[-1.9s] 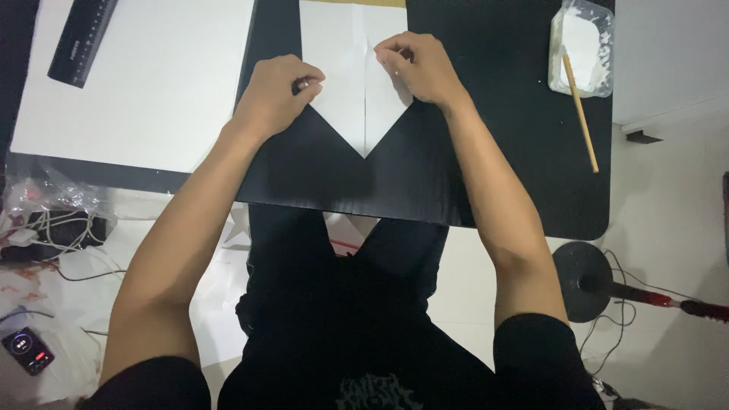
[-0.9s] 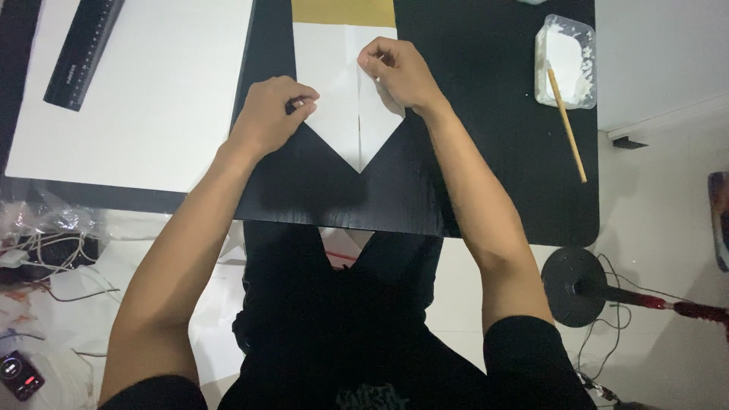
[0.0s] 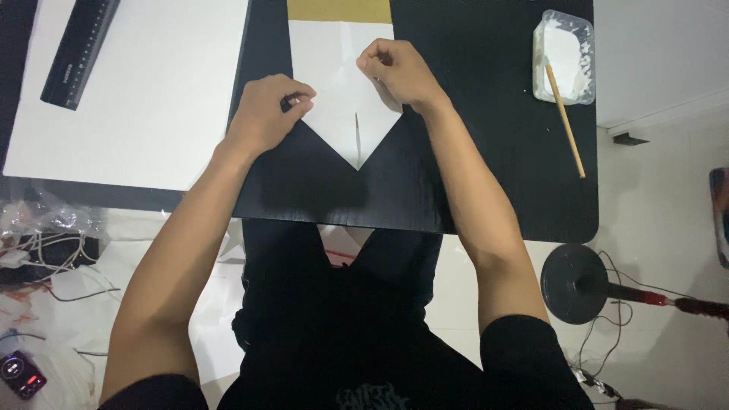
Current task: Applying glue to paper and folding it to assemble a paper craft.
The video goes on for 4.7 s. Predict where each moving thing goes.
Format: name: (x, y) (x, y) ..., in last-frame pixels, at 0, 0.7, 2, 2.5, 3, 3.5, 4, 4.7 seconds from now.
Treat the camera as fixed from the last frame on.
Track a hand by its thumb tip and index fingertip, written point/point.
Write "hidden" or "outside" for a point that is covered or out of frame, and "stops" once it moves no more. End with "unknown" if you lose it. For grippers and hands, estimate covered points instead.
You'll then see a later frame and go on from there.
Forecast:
left hand: (308, 101)/(314, 96) (315, 96)/(313, 94) (327, 80)/(324, 82) (328, 79)/(326, 78) (326, 79)/(329, 77) (327, 75)/(331, 75) stops
right hand: (361, 59)/(362, 70) (386, 106)/(388, 92) (382, 81)/(381, 84) (381, 78)/(380, 83) (381, 81)/(380, 85) (381, 79)/(380, 78) (358, 79)/(360, 51) (354, 68)/(354, 65)

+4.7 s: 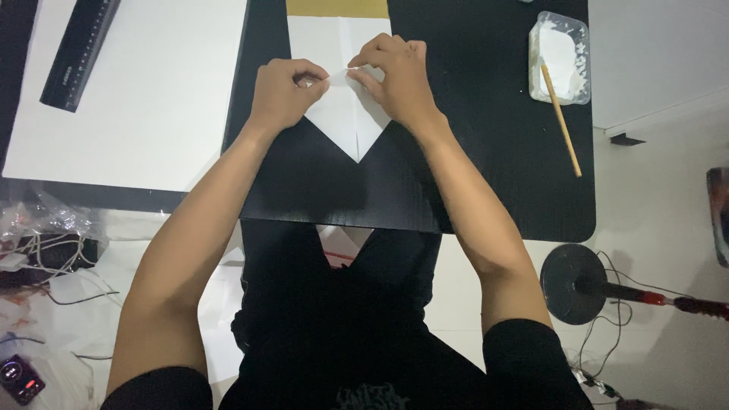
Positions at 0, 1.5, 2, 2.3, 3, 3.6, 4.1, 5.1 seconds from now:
right hand: (350, 71)/(350, 68) (351, 228)/(343, 209) (372, 169)/(361, 161) (386, 84)/(383, 67) (376, 84)/(370, 81) (364, 62)/(361, 47) (325, 74)/(332, 86) (350, 62)/(348, 60)

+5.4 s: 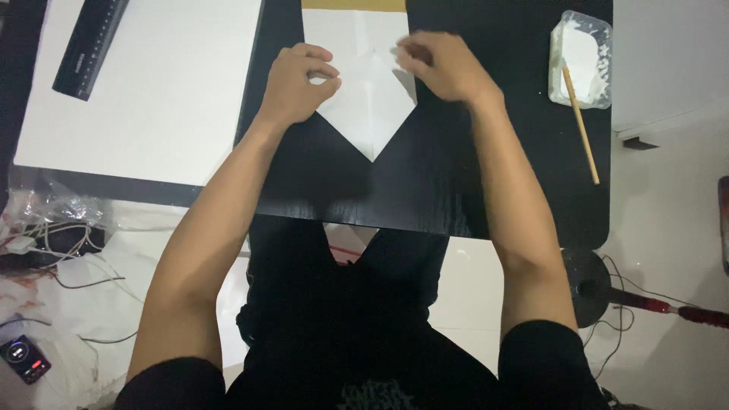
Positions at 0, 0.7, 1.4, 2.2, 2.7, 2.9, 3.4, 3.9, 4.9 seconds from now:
left hand: (338, 77)/(339, 77) (345, 78)/(349, 75) (345, 74)/(347, 72) (351, 75)/(352, 76) (350, 74)/(350, 77) (350, 76)/(351, 80) (347, 77)/(350, 81) (351, 77)/(350, 78) (345, 95)/(353, 93)
right hand: (397, 59)/(396, 46) (397, 78)/(394, 77) (396, 79)/(393, 75) (393, 82)/(390, 81) (401, 76)/(392, 75) (388, 73)/(385, 59) (348, 66)/(355, 68) (371, 87)/(367, 63) (396, 96)/(388, 90)

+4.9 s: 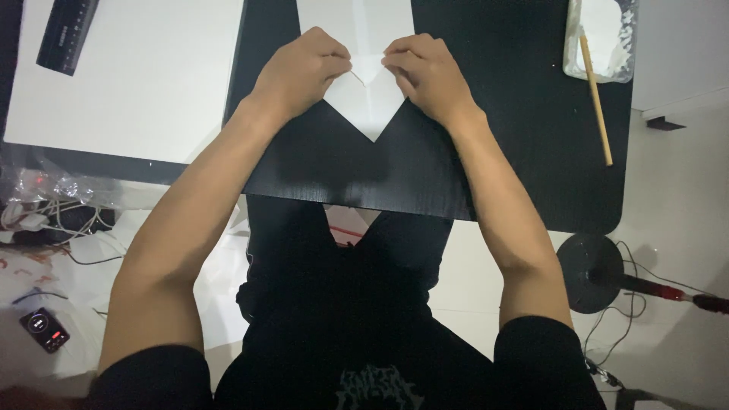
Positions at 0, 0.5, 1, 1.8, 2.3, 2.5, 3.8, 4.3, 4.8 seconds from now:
wooden-handled glue brush: (595, 93) (595, 93) (595, 93) (595, 93) (595, 93) (595, 93) (633, 61) (664, 79) (459, 114)
left hand: (339, 69)/(348, 67) (340, 74)/(356, 76) (345, 83)/(360, 76) (353, 85)/(360, 83) (349, 84)/(358, 89) (353, 82)/(360, 84) (336, 69)/(346, 51) (334, 69)/(346, 44) (330, 69)/(342, 39)
right hand: (394, 70)/(384, 63) (385, 78)/(370, 68) (390, 82)/(369, 78) (395, 80)/(377, 69) (388, 84)/(374, 81) (391, 81)/(377, 82) (646, 67)/(640, 57) (688, 98)/(667, 84) (483, 131)/(477, 122)

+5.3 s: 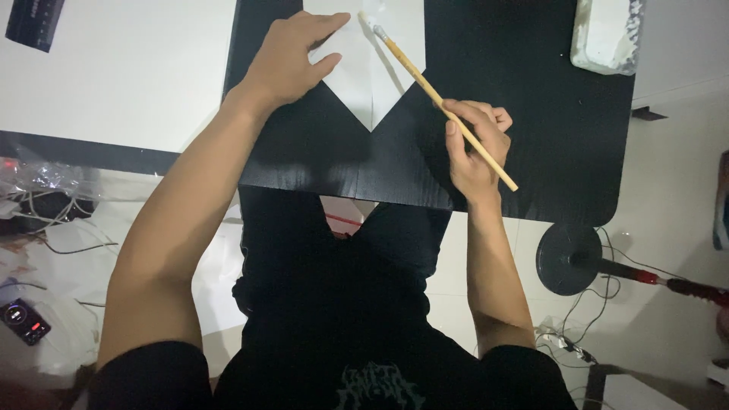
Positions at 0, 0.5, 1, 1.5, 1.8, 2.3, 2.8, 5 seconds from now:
wooden-handled glue brush: (437, 100) (436, 100) (435, 99) (425, 106) (437, 99) (555, 51) (577, 26) hidden
left hand: (339, 51)/(345, 14) (338, 53)/outside (338, 54)/outside (338, 54)/outside (339, 54)/outside (338, 54)/outside (334, 51)/(344, 8) (333, 51)/(343, 21)
right hand: (448, 120)/(443, 106) (446, 121)/(441, 106) (446, 122)/(441, 106) (439, 124)/(432, 111) (447, 120)/(441, 106) (572, 82)/(575, 69) (617, 38)/(606, 38) unknown

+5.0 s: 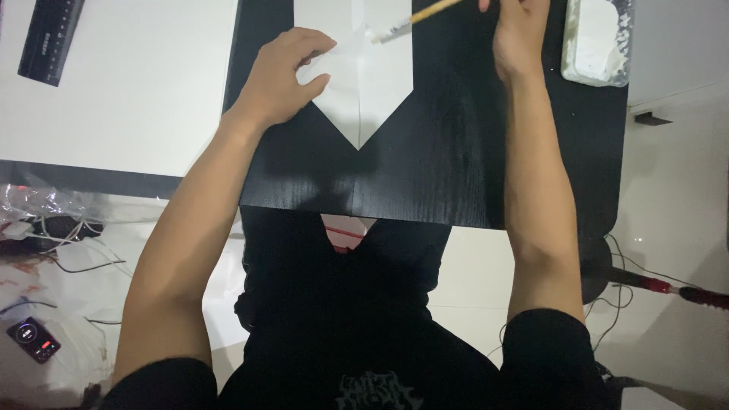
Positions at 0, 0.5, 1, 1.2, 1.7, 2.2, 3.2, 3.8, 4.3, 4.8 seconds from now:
wooden-handled glue brush: hidden hidden (473, 6) (451, 3) outside (537, 53) (413, 125) (401, 133) (425, 120) (417, 110)

